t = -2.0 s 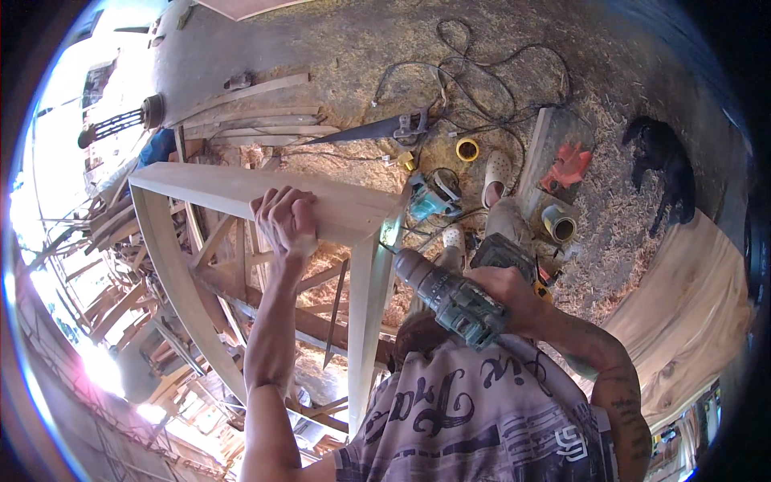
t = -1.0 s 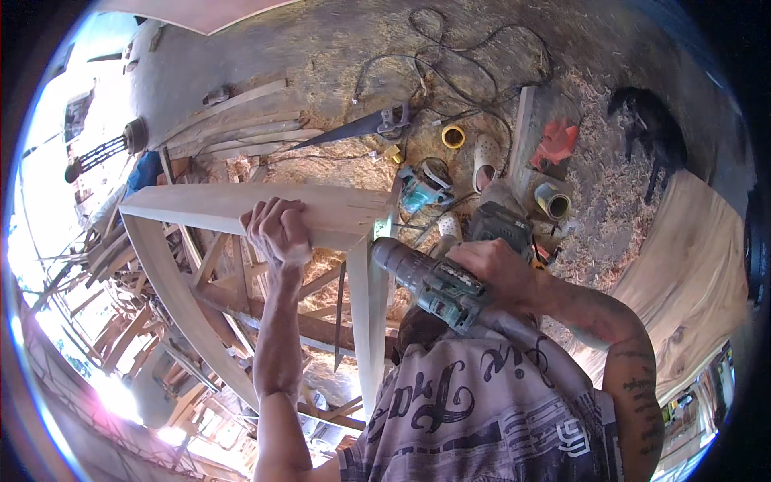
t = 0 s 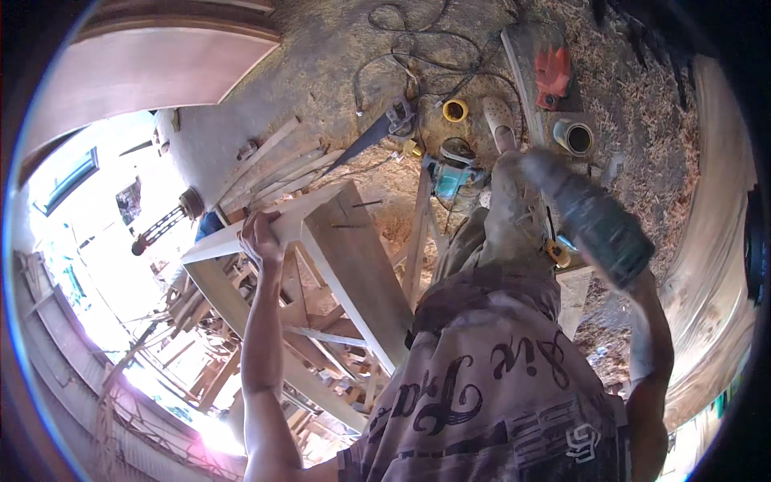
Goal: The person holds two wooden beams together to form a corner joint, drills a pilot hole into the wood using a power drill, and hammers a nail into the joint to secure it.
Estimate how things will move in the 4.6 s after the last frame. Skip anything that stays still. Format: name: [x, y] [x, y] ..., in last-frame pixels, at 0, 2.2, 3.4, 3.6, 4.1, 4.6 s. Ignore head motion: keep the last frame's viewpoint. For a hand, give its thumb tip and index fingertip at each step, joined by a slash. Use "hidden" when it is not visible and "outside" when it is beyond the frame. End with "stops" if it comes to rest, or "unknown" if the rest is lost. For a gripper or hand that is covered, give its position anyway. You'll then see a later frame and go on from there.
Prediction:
teal and black power drill: [593, 221] [506, 54] stops
claw hammer with orange and black handle: hidden [570, 196] [573, 215] [576, 224] [578, 219] [575, 217]
left hand: [275, 218]/[273, 217] [420, 132]/[421, 125] [452, 116]/[456, 107] [458, 123]/[460, 116] [461, 131]/[465, 128] [453, 137]/[448, 133]
right hand: [575, 236]/[561, 227] [556, 187]/[561, 187] [586, 209]/[576, 216] [590, 219]/[581, 224] [584, 218]/[579, 219] [579, 212]/[579, 215]

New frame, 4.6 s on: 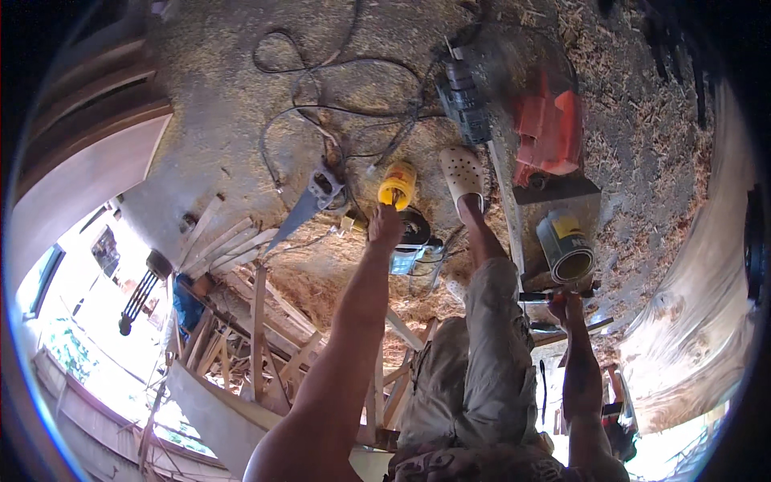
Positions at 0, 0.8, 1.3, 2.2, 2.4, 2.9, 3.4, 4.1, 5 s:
claw hammer with orange and black handle: [558, 295] [660, 299] outside outside outside outside [238, 478] outside hidden
long steel nail: [395, 198] [501, 465] outside outside outside outside [247, 464] [255, 471] [259, 475]
left hand: [395, 215]/[389, 208] [494, 469]/[501, 463] outside outside outside outside [251, 469]/[256, 463] [259, 474]/[256, 468] outside/[249, 475]
right hand: [563, 288]/[562, 294] [675, 293]/[677, 292] outside outside outside outside [224, 467]/[227, 444] outside unknown

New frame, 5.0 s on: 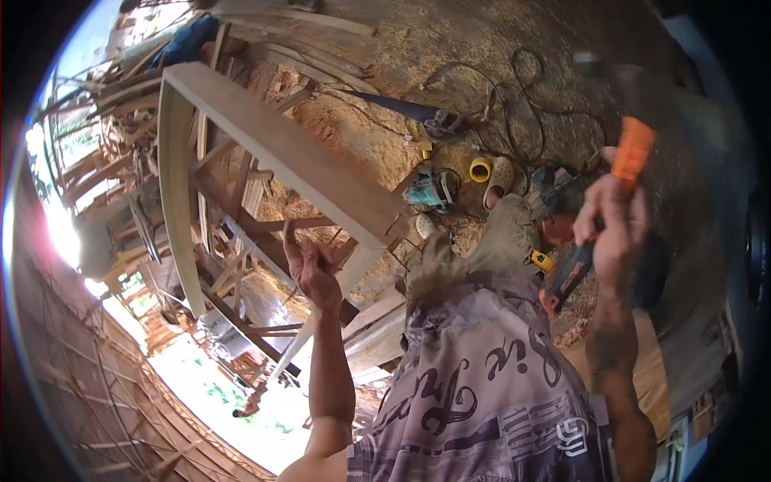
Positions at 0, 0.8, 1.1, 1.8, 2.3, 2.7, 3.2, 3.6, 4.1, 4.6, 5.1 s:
claw hammer with orange and black handle: [617, 193] [506, 216] [615, 215] [491, 245] [480, 229] [463, 255] [454, 256] [606, 207] [648, 204] [645, 200] [611, 186]
left hand: [314, 240]/[307, 222] [335, 243]/[338, 233] [342, 241]/[344, 236] [338, 243]/[341, 237] [335, 236]/[335, 230] [336, 237]/[338, 230] [336, 241]/[340, 235] [339, 241]/[342, 238] stops
right hand: [617, 180]/[604, 154] [497, 229]/[498, 225] [590, 202]/[571, 224] [480, 248]/[483, 246] [465, 232]/[468, 230] [480, 238]/[476, 235] [491, 232]/[484, 230] [558, 197]/[551, 222] [606, 175]/[602, 185] [607, 176]/[609, 180] [588, 162]/[596, 161]

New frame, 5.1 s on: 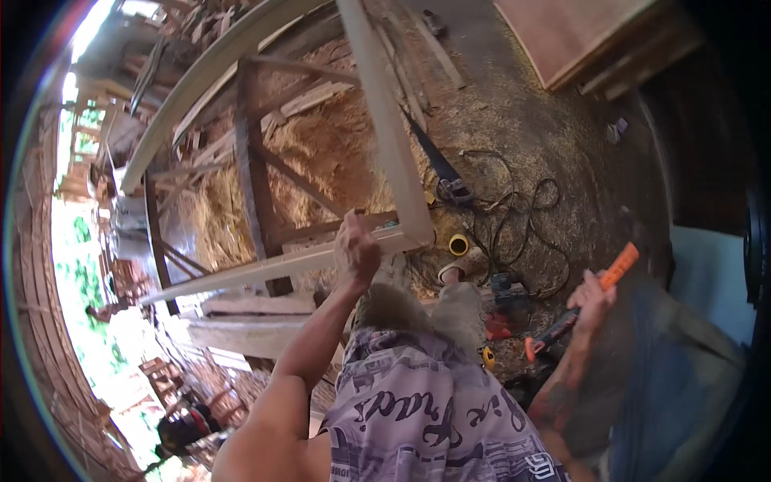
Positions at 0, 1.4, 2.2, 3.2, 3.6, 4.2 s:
claw hammer with orange and black handle: [595, 293] [489, 301] [484, 341] [523, 321] [506, 274] [528, 268]
long steel nail: hidden [376, 224] [434, 183] [424, 224] [417, 239] [417, 237]
left hand: [361, 220]/[359, 213] [370, 227]/[370, 220] [426, 183]/[434, 189] [423, 228]/[417, 228] [419, 232]/[416, 232] [417, 227]/[414, 220]
right hand: [588, 271]/[593, 274] [475, 316]/[483, 309] [469, 340]/[475, 342] [518, 320]/[518, 323] [506, 270]/[495, 279] [531, 266]/[521, 276]

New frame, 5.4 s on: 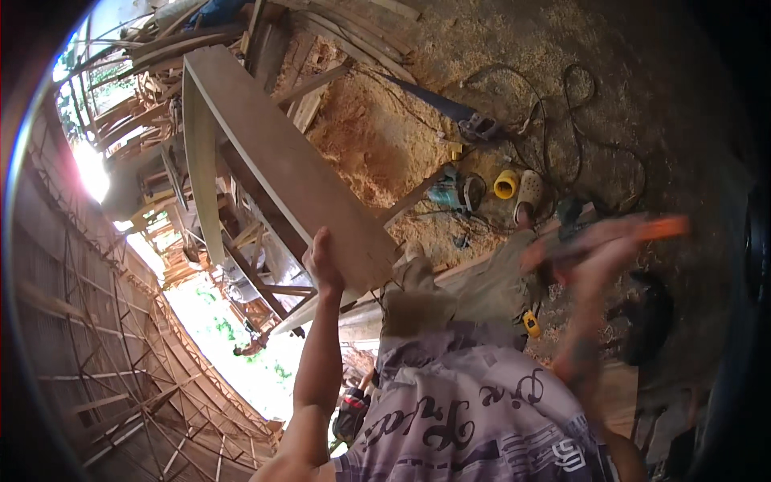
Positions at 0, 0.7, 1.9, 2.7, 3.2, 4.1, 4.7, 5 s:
claw hammer with orange and black handle: [620, 236] [542, 259] [646, 256] [604, 259] [523, 252] [500, 390] [464, 369] [391, 314]
left hand: [322, 229]/[332, 226] [319, 233]/[329, 226] [324, 230]/[329, 227] [320, 237]/[330, 231] [326, 228]/[328, 224] [371, 189]/[408, 229] [338, 163]/[383, 150] [344, 151]/[358, 150]
right hand: [611, 215]/[605, 236] [569, 244]/[576, 267] [643, 219]/[631, 234] [575, 249]/[568, 267] [509, 261]/[509, 267] [495, 388]/[493, 396] [461, 366]/[457, 373] [381, 313]/[381, 317]

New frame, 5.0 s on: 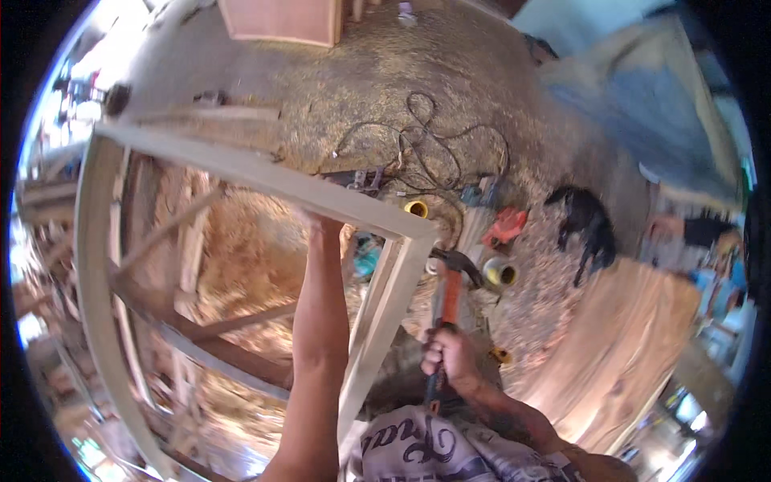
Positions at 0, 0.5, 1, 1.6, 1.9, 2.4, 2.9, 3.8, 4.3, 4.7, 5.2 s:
claw hammer with orange and black handle: [446, 319] [457, 331] [529, 288] [467, 284] [452, 285] [474, 275] [496, 252] [577, 291] [577, 303] [554, 294] [561, 241]
long steel nail: hidden hidden hidden [404, 278] hidden hidden hidden [462, 284] [569, 341] [475, 243] [400, 178]
left hand: [287, 192]/[306, 176] [285, 181]/[302, 183] [390, 332]/[391, 331] [419, 272]/[414, 271] [407, 270]/[406, 271] [409, 267]/[399, 256] [431, 259]/[424, 245] [466, 293]/[464, 280] [556, 361]/[543, 344] [439, 214]/[428, 173] [406, 187]/[401, 190]
right hand: [433, 333]/[437, 336] [444, 344]/[449, 343] [526, 302]/[530, 299] [466, 289]/[468, 286] [452, 294]/[453, 288] [485, 291]/[487, 292] [500, 272]/[507, 270] [569, 326]/[586, 323] [575, 319]/[593, 330] [545, 314]/[541, 316] [561, 251]/[558, 254]

